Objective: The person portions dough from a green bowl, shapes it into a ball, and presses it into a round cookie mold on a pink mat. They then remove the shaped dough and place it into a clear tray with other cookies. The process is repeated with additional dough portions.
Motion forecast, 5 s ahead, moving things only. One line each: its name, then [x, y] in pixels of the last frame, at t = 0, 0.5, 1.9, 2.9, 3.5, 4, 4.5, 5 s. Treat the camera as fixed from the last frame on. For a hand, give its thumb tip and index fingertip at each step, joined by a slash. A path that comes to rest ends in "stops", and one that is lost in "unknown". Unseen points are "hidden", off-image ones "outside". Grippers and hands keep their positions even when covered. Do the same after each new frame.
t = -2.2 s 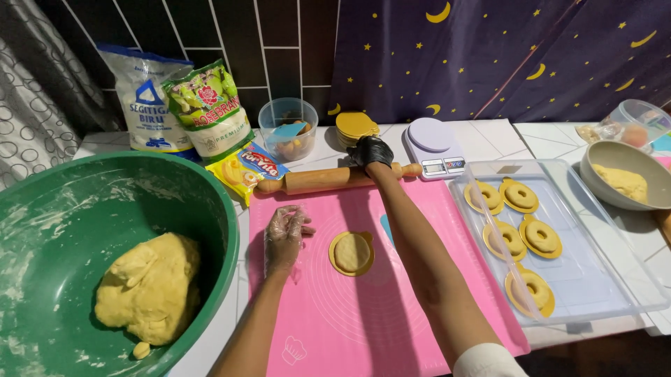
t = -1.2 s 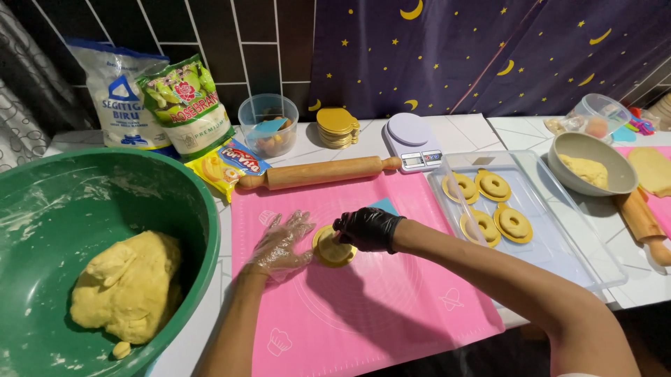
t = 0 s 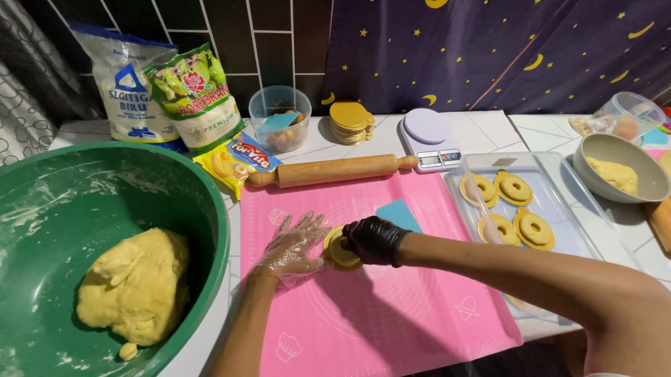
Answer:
small metal piping nozzle: [345, 242] [344, 241] [344, 241] [343, 244] [353, 212] [351, 239] stops
right hand: [344, 245]/[359, 242] [354, 242]/[363, 239] [344, 252]/[355, 242] [344, 249]/[355, 240] [360, 207]/[352, 210] [357, 241]/[353, 230] [348, 248]/[352, 240] [347, 244]/[358, 237]

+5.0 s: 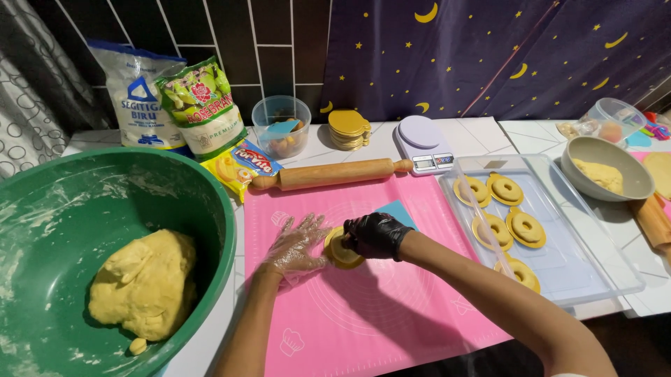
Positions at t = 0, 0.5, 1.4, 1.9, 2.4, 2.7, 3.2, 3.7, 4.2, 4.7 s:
small metal piping nozzle: [346, 239] hidden hidden [344, 238] [351, 226] [355, 218] [362, 205] [376, 191] [377, 190] [374, 199]
right hand: [346, 241]/[357, 235] [344, 251]/[342, 228] [342, 245]/[347, 233] [340, 247]/[345, 236] [338, 251]/[344, 238] [339, 246]/[342, 234] [373, 195]/[360, 198] [381, 191]/[373, 189] [383, 184]/[377, 189] [368, 191]/[377, 202]

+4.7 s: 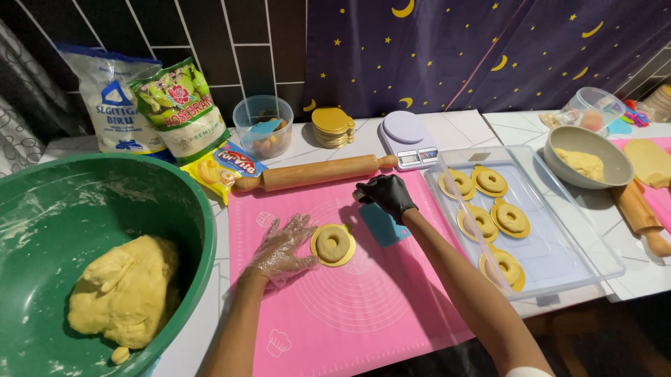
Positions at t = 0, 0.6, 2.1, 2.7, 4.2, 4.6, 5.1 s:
small metal piping nozzle: [359, 195] [362, 178] [329, 149] stops
left hand: [317, 261]/[317, 226] [317, 260]/[316, 226] [322, 266]/[315, 222] [328, 267]/[313, 222] [329, 279]/[312, 222] [325, 277]/[309, 221] [322, 276]/[305, 215]
right hand: [353, 187]/[362, 198] [355, 173]/[357, 178] [347, 182]/[347, 189] [343, 228]/[348, 220] [324, 215]/[325, 213] [324, 212]/[329, 205] [341, 203]/[331, 197]

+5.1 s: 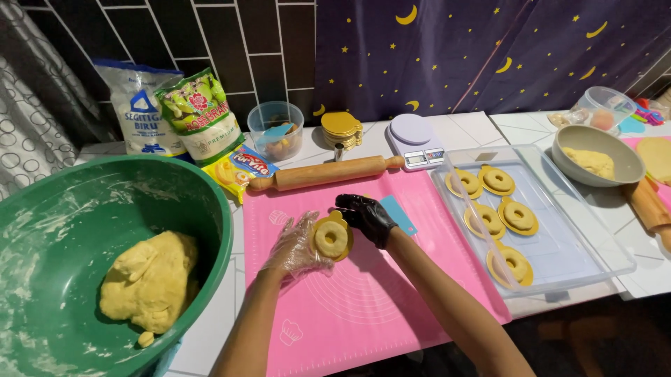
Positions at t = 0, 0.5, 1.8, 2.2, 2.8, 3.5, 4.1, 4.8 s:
dough ring on a round gold base: [331, 238] [331, 236] [478, 219] [545, 245] [552, 251] [553, 255] [551, 260] [551, 260]
left hand: [331, 270]/[315, 213] [335, 265]/[314, 215] [325, 226]/[315, 229] [320, 225]/[314, 227] [319, 227]/[313, 227] [318, 228]/[313, 226] [323, 229]/[315, 229] [314, 227]/[312, 227]
right hand: [349, 201]/[340, 196] [347, 237]/[342, 225] [492, 214]/[483, 205] [563, 241]/[548, 234] [566, 243]/[550, 242] [567, 232]/[556, 233] [539, 206]/[540, 207] [361, 200]/[363, 192]

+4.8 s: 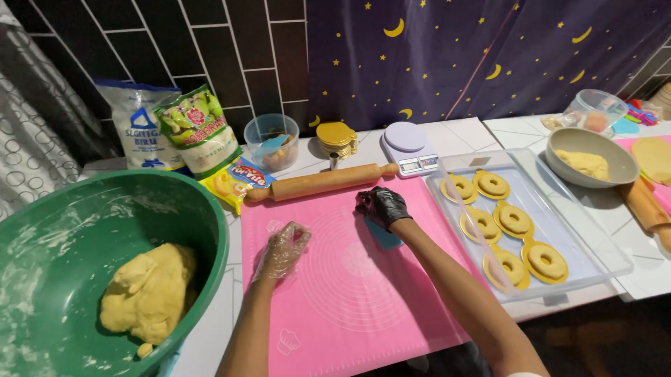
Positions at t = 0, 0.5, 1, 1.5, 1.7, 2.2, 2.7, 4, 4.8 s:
tiny round dough piece: [360, 203] [359, 200] [307, 227] [219, 219] hidden hidden hidden hidden hidden
left hand: [310, 235]/[309, 235] [308, 240]/[308, 238] [314, 239]/[308, 219] [226, 222]/[225, 216] [168, 246]/[167, 230] [143, 272]/[135, 258] [146, 281]/[144, 243] [326, 242]/[307, 223] [325, 243]/[308, 225]
right hand: [357, 207]/[359, 200] [362, 202]/[362, 197] [312, 232]/[308, 220] [336, 240]/[328, 233] [339, 236]/[331, 230] [345, 237]/[335, 232] [342, 241]/[330, 236] [329, 256]/[334, 216] [329, 255]/[335, 214]

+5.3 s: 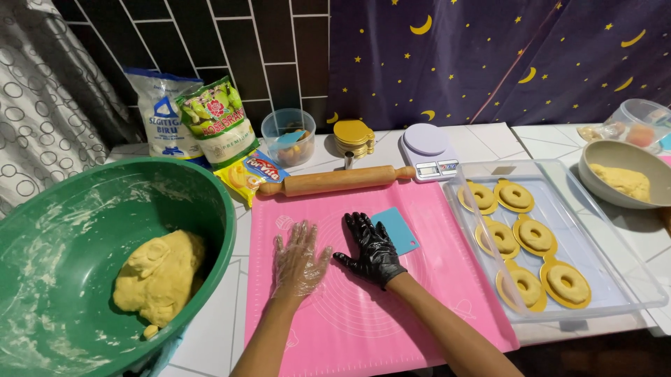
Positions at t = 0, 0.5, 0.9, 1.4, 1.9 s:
right hand: [334, 257]/[346, 216] [334, 258]/[346, 213] [332, 259]/[342, 216] [333, 258]/[343, 217] [388, 247]/[384, 242]

